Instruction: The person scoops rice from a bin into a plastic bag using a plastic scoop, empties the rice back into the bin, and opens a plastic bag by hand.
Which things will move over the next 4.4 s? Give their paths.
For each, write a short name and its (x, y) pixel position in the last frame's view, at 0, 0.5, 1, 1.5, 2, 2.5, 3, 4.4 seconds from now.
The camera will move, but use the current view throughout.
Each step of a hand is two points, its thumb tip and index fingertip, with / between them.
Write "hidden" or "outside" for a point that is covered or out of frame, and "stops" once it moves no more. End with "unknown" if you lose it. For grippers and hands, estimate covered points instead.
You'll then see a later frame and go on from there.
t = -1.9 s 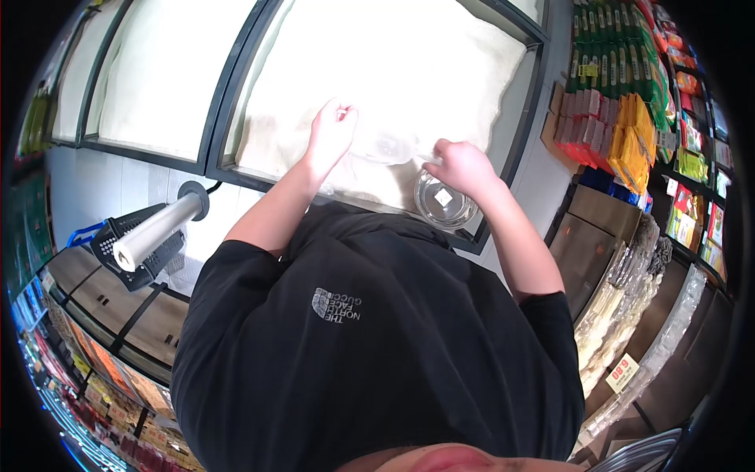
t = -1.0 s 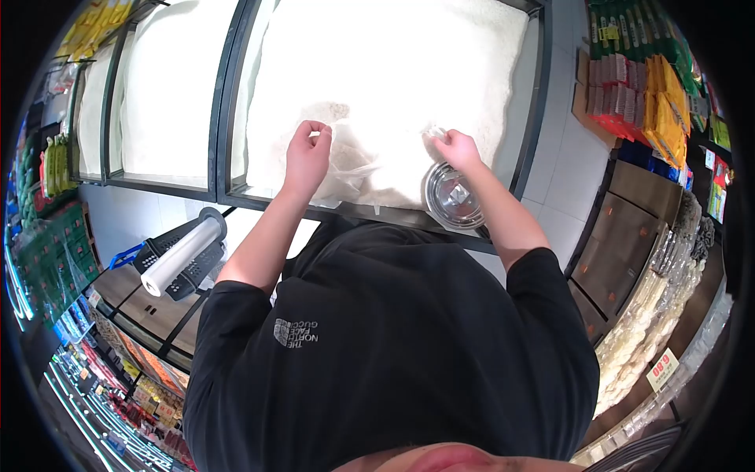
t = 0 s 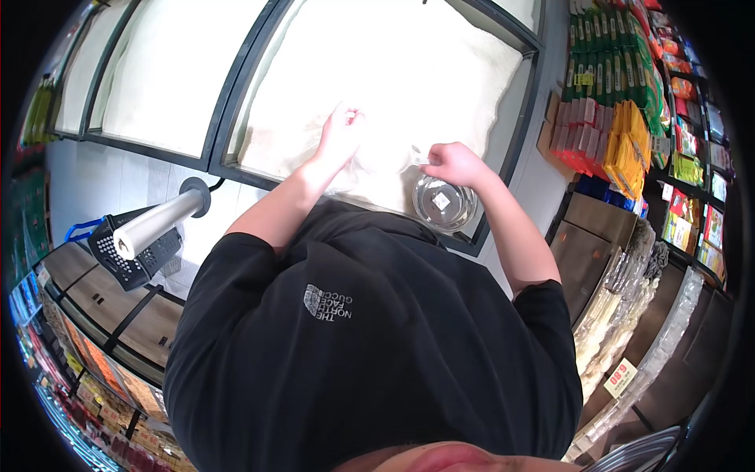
clear plastic bag: (344, 159) (331, 163) (327, 158) (372, 154) (347, 162) (345, 162) (336, 165) (342, 169)
clear plastic scoop: (395, 157) (384, 154) (450, 152) (422, 149) (436, 142) (390, 152) (408, 155) (447, 150)
left hand: (361, 115)/(360, 114) (356, 125)/(353, 124) (349, 126)/(346, 128) (355, 125)/(352, 129) (356, 118)/(354, 121) (360, 124)/(357, 122) (360, 133)/(358, 131) (356, 124)/(354, 126)
right hand: (423, 168)/(438, 164) (427, 164)/(443, 156) (463, 169)/(475, 172) (423, 153)/(428, 155) (458, 172)/(462, 175) (424, 163)/(430, 155) (442, 171)/(454, 161) (470, 175)/(478, 178)

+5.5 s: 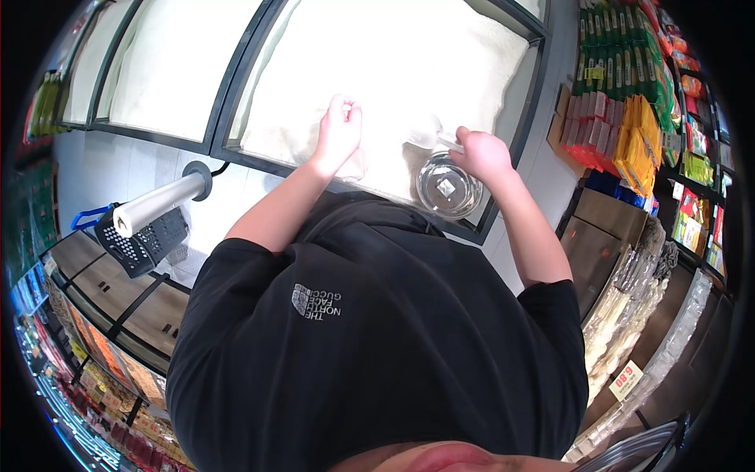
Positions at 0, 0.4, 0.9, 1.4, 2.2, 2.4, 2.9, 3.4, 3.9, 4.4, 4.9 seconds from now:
clear plastic bag: (333, 149) (335, 147) (360, 144) (360, 141) (338, 141) (348, 137) (337, 137) (376, 134) (391, 133) (392, 139) (393, 146)
clear plastic scoop: (425, 136) (469, 134) (433, 132) (428, 116) (419, 116) (379, 119) (434, 133) (478, 132) (462, 116) (496, 130) (471, 126)
left hand: (357, 108)/(354, 108) (346, 106)/(344, 107) (350, 108)/(345, 113) (357, 103)/(353, 106) (360, 102)/(356, 102) (360, 100)/(355, 100) (360, 99)/(356, 101) (374, 104)/(363, 106) (363, 156)/(352, 144) (371, 141)/(357, 141) (371, 135)/(363, 135)
right hand: (456, 153)/(464, 143) (483, 158)/(497, 158) (432, 139)/(442, 144) (451, 135)/(460, 147) (439, 131)/(453, 129) (402, 126)/(407, 118) (460, 149)/(471, 145) (491, 151)/(499, 156) (473, 129)/(475, 132) (512, 154)/(513, 156) (478, 126)/(481, 117)

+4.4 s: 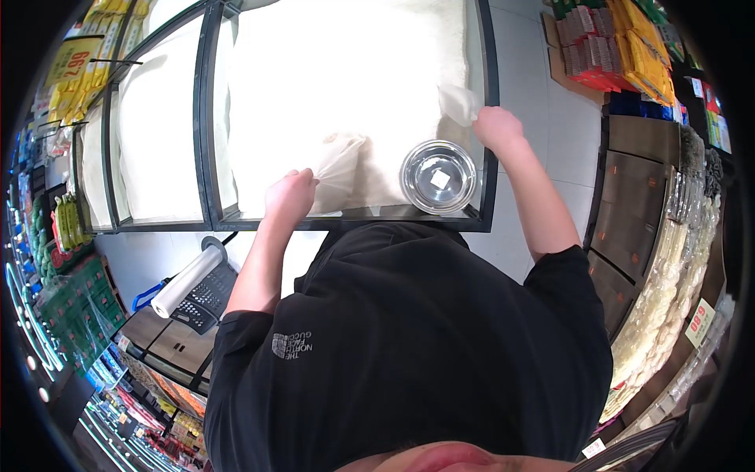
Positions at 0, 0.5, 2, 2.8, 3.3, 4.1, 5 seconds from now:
clear plastic bag: (337, 169) (339, 176) (258, 200) (246, 202) (258, 180) (235, 208) (191, 219)
clear plastic scoop: (458, 103) (430, 109) (443, 111) stops
left hand: (316, 181)/(306, 186) (314, 176)/(306, 179) (234, 186)/(228, 187) (241, 185)/(241, 184) (234, 188)/(221, 174) (217, 188)/(265, 159) (186, 215)/(199, 176)
right hand: (480, 124)/(485, 124) (431, 109)/(434, 96) (275, 151)/(280, 161) (259, 185)/(262, 179) (259, 153)/(263, 163) (176, 158)/(204, 194) (65, 130)/(131, 177)

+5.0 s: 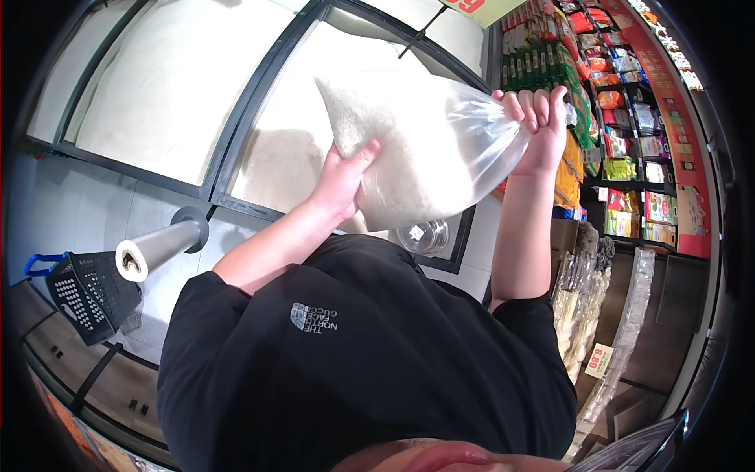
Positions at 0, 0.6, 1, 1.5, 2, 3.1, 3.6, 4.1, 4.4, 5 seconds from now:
clear plastic bag: (415, 147) (395, 131) (390, 131) (383, 136) (383, 145) (343, 163) (339, 169) (351, 167) (355, 165) (358, 157)
left hand: (377, 141)/(377, 121) (401, 179)/(384, 120) (367, 145)/(359, 117) (353, 144)/(354, 126) (345, 150)/(349, 134) (315, 162)/(326, 163) (309, 168)/(321, 175) (325, 166)/(333, 174) (333, 162)/(339, 174) (340, 153)/(341, 161)
right hand: (568, 88)/(545, 123) (556, 76)/(545, 114) (536, 67)/(516, 103) (521, 64)/(496, 99) (500, 75)/(456, 102) (353, 88)/(364, 108) (367, 99)/(359, 114) (383, 96)/(368, 108) (385, 96)/(369, 110) (392, 94)/(373, 110)

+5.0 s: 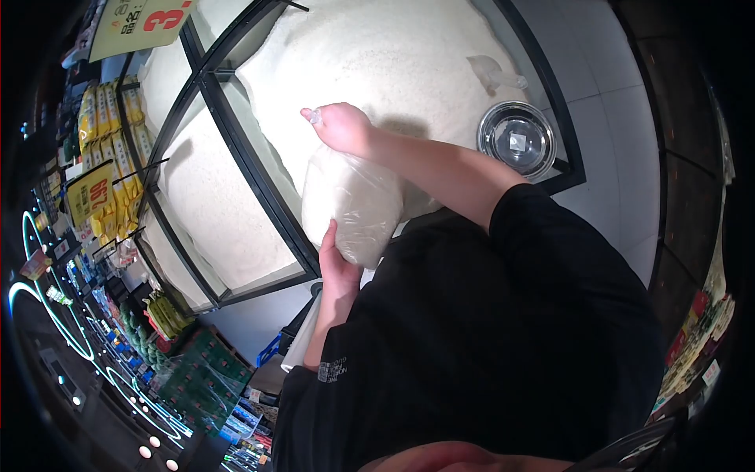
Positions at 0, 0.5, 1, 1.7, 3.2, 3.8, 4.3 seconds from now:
clear plastic bag: (352, 198) (349, 193) (343, 189) (339, 184) (334, 172) stops
left hand: (331, 222)/(348, 209) (331, 221)/(345, 207) (321, 223)/(334, 208) (324, 214)/(319, 193) (283, 206)/(288, 181) (281, 209)/(285, 185) (277, 210)/(281, 185)
right hand: (306, 113)/(321, 131) (308, 109)/(324, 129) (306, 103)/(317, 119) (306, 92)/(320, 112) (314, 69)/(327, 85) (318, 66)/(329, 76) (318, 63)/(331, 70)

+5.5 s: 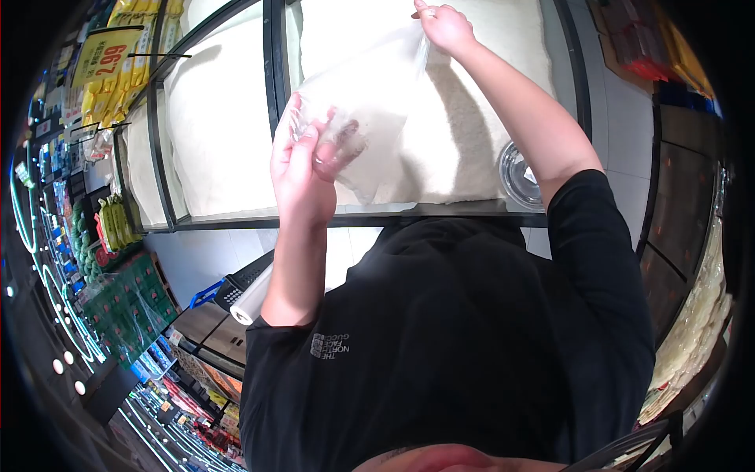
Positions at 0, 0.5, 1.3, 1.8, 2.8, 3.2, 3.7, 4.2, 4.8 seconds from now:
clear plastic bag: (360, 112) (368, 99) (386, 96) (414, 74) (435, 48) (404, 49) (392, 32) outside (334, 17)
left hand: (312, 128)/(298, 101) (312, 111)/(292, 81) (346, 66)/(315, 45) (351, 60)/(316, 36) (315, 12)/(329, 5) outside outside outside outside
right hand: (417, 10)/(424, 19) (448, 7)/(444, 25) (430, 67)/(427, 57) outside/(401, 1) outside outside outside outside outside

